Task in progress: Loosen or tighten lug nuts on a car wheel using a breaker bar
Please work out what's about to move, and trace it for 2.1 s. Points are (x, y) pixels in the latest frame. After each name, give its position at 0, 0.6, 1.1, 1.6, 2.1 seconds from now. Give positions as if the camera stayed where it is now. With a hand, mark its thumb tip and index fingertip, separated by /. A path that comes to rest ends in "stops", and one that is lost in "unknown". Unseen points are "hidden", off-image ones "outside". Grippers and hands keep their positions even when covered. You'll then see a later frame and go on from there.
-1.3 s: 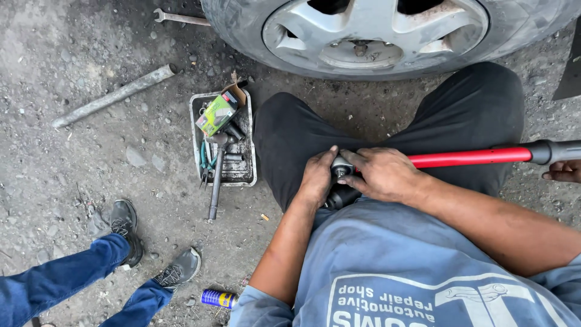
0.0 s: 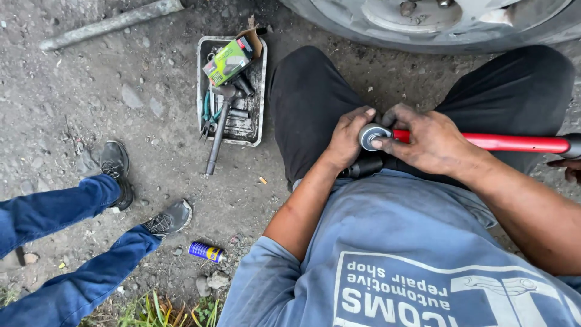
red-handled ratchet wrench: (495, 143) (500, 146) (507, 147) (514, 150) (526, 157)
left hand: (372, 112)/(377, 120) (368, 119)/(371, 131) (353, 100)/(354, 104) (371, 100)/(366, 113) (389, 91)/(378, 82)
right hand: (377, 146)/(381, 124) (373, 155)/(380, 143) (401, 105)/(403, 90) (391, 108)/(398, 102) (392, 105)/(398, 98)

